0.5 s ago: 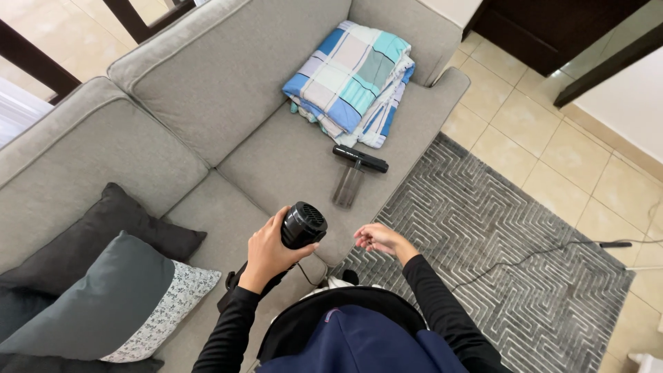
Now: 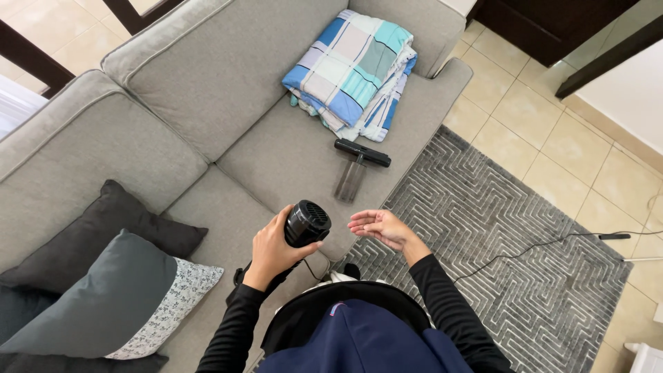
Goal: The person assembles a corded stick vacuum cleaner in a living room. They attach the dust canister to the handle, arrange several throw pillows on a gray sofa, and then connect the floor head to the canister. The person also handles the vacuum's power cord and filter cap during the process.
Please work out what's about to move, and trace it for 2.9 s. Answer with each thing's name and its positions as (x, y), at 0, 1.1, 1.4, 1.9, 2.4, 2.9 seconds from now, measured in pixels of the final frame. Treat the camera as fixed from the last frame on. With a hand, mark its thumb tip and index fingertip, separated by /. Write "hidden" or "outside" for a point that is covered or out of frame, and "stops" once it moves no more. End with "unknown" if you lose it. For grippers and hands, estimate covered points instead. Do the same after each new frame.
black corded vacuum motor handle: (290, 242) (322, 193) (324, 187) (328, 189) (324, 167) (324, 167)
left hand: (319, 244)/(293, 204) (331, 167)/(307, 173) (331, 173)/(303, 176) (336, 184)/(311, 180) (364, 164)/(364, 163) (346, 187)/(346, 187)
right hand: (363, 225)/(353, 218) (432, 178)/(424, 179) (422, 144)/(414, 146) (407, 137)/(400, 139) (375, 142)/(366, 144) (349, 168)/(342, 170)

